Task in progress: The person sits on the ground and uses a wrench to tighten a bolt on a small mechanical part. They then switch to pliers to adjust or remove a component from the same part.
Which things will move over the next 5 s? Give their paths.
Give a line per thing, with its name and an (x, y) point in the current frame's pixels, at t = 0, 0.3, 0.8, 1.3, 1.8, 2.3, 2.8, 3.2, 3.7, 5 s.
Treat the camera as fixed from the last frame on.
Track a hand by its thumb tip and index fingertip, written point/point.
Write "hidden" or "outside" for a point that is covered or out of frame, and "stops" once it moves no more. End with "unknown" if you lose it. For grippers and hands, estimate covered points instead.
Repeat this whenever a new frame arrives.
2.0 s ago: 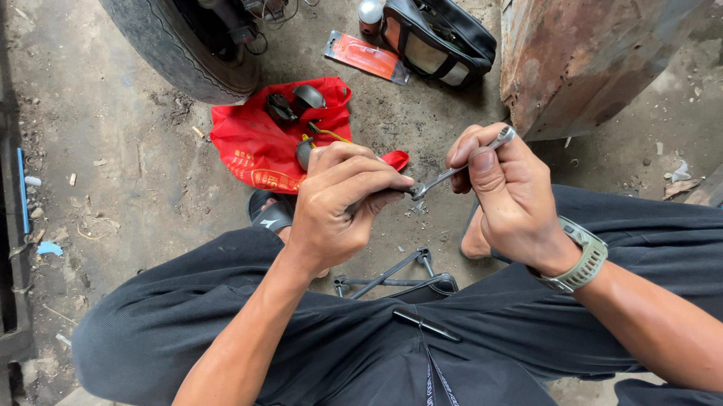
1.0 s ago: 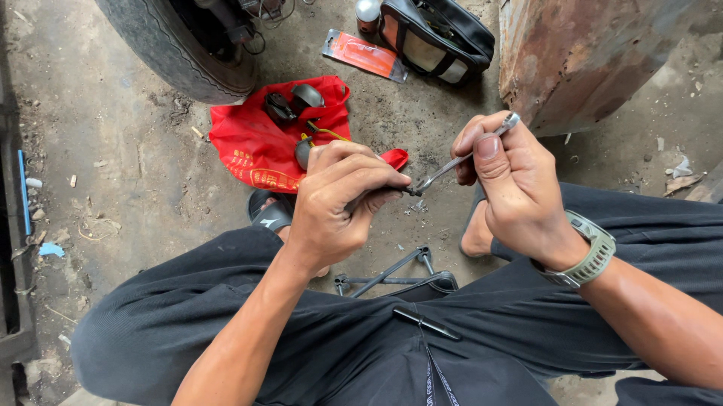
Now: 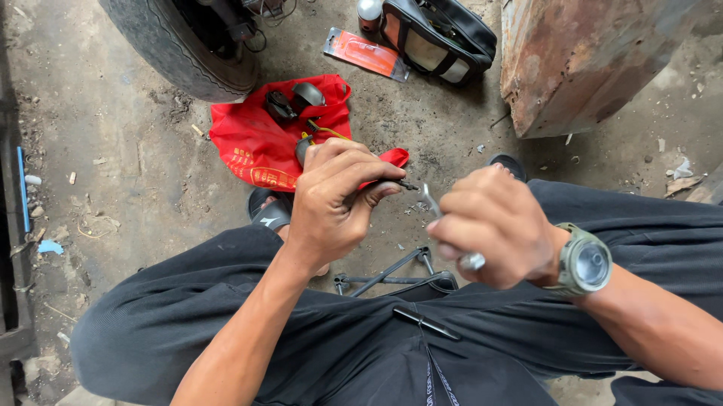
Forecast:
silver combination wrench: (447, 228) (476, 151) (459, 160) (433, 233) (468, 155) (462, 166) (469, 197) (464, 156) (457, 160) (458, 162)
left hand: (399, 182)/(401, 175) (399, 184)/(406, 178) (398, 182)/(408, 182) (399, 183)/(403, 177) (399, 183)/(409, 183) (402, 185)/(409, 181) (395, 178)/(402, 174) (401, 182)/(408, 181) stops
right hand: (449, 252)/(436, 227) (496, 134)/(476, 146) (476, 140)/(460, 154) (428, 257)/(424, 232) (486, 134)/(471, 146) (478, 149)/(461, 161) (478, 209)/(459, 199) (482, 136)/(466, 150) (473, 138)/(459, 153) (476, 140)/(460, 155)

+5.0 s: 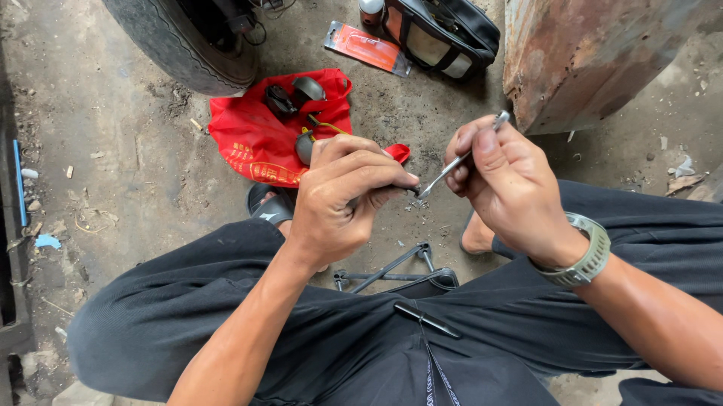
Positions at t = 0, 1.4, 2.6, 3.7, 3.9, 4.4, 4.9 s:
silver combination wrench: (461, 158) (470, 161) (459, 160) (465, 156) (464, 156) (469, 192) (492, 150)
right hand: (480, 136)/(463, 152) (487, 140)/(470, 154) (478, 133)/(461, 150) (486, 130)/(468, 146) (484, 130)/(467, 145) (482, 201)/(455, 195) (514, 133)/(493, 144)

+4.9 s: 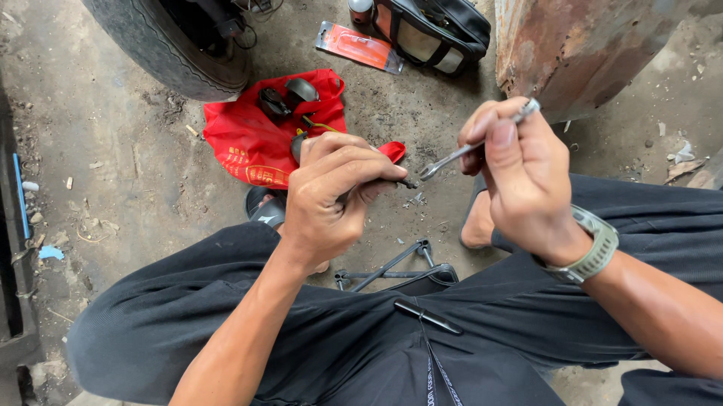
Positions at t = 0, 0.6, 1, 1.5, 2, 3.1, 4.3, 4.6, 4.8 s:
silver combination wrench: (477, 143) (452, 152) (451, 154) (457, 165) (433, 209) (456, 148) (460, 144) (452, 148) (458, 159)
right hand: (496, 125)/(478, 137) (471, 128)/(456, 144) (467, 130)/(452, 146) (472, 155)/(457, 159) (427, 220)/(423, 209) (473, 130)/(453, 143) (475, 125)/(456, 139) (467, 128)/(447, 145) (468, 150)/(454, 155)

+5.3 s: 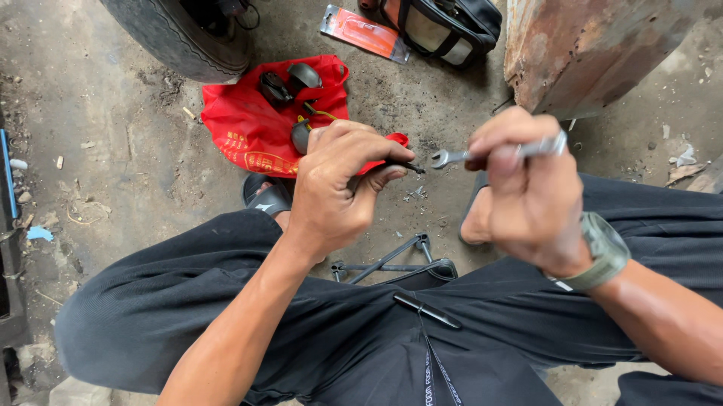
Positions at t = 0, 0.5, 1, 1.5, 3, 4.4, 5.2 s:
silver combination wrench: (497, 152) (470, 139) (475, 162) (499, 155) (445, 213) (473, 141) (445, 220)
left hand: (405, 164)/(407, 158) (408, 165)/(416, 166) (408, 167)/(409, 159) (409, 168)/(408, 161) (404, 164)/(404, 164) (415, 173)/(418, 167) (406, 162)/(403, 172)
right hand: (507, 155)/(490, 147) (489, 114)/(468, 134) (483, 162)/(470, 156) (509, 157)/(491, 149) (440, 234)/(433, 206) (488, 122)/(464, 138) (438, 238)/(433, 214)

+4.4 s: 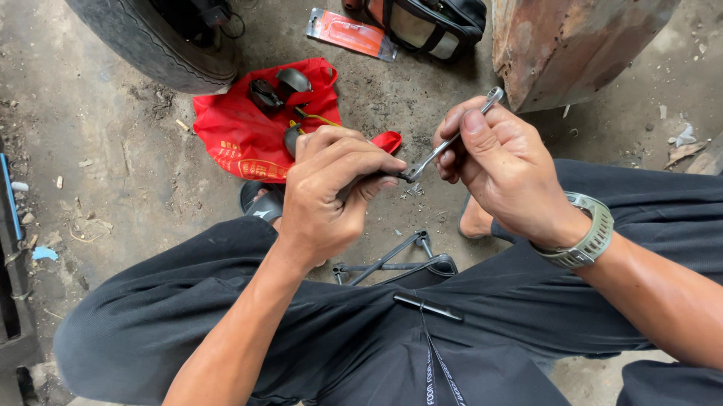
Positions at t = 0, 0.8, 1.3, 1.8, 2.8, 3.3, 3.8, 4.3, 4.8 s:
silver combination wrench: (454, 138) (429, 219) (462, 136) (454, 145) (474, 139) (460, 143) (449, 190) (480, 177) (461, 137)
small black mechanical part with bolt: (368, 177) (363, 172) (368, 174) (366, 176) (362, 167) (365, 172) (360, 173) (356, 165) (368, 172)
left hand: (396, 173)/(399, 167) (387, 163)/(384, 173) (398, 175)/(397, 165) (399, 176)/(399, 168) (389, 163)/(388, 160) (396, 169)/(396, 165) (393, 165)/(386, 167) (376, 155)/(379, 160) (396, 169)/(396, 162)
right hand: (467, 117)/(446, 135) (423, 238)/(417, 213) (478, 115)/(458, 133) (467, 125)/(449, 139) (487, 126)/(467, 134) (472, 127)/(454, 139) (452, 198)/(434, 186) (486, 184)/(463, 170) (476, 120)/(457, 134)

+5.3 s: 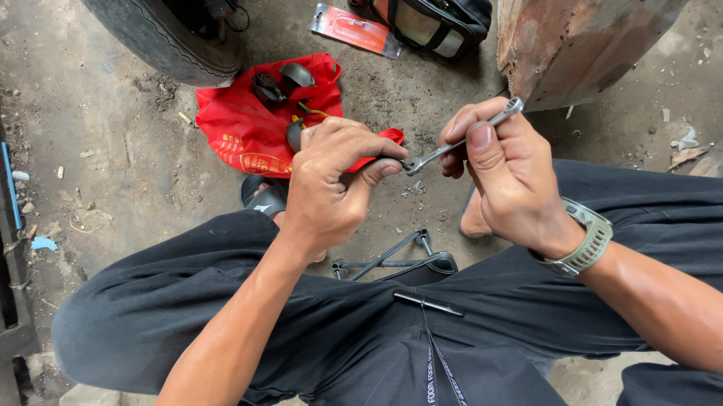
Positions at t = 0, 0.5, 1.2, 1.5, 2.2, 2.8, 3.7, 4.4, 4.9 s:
silver combination wrench: (463, 140) (441, 198) (473, 134) (463, 135) (458, 166) (418, 225) (433, 140) (353, 162) (329, 162)
small black mechanical part with bolt: (368, 166) (364, 163) (365, 159) (369, 162) (365, 162) (360, 167) (355, 145) (268, 166) (247, 167)
left hand: (399, 162)/(401, 157) (396, 154)/(382, 170) (391, 151)/(385, 159) (397, 156)/(395, 160) (395, 154)/(387, 164) (386, 143)/(358, 182) (377, 141)/(374, 141) (281, 148)/(279, 176) (267, 175)/(258, 152)
right hand: (477, 132)/(457, 136) (438, 212)/(427, 195) (485, 123)/(468, 130) (480, 117)/(460, 131) (460, 170)/(445, 164) (406, 235)/(408, 221) (404, 153)/(396, 161) (316, 171)/(315, 161) (292, 168)/(293, 163)

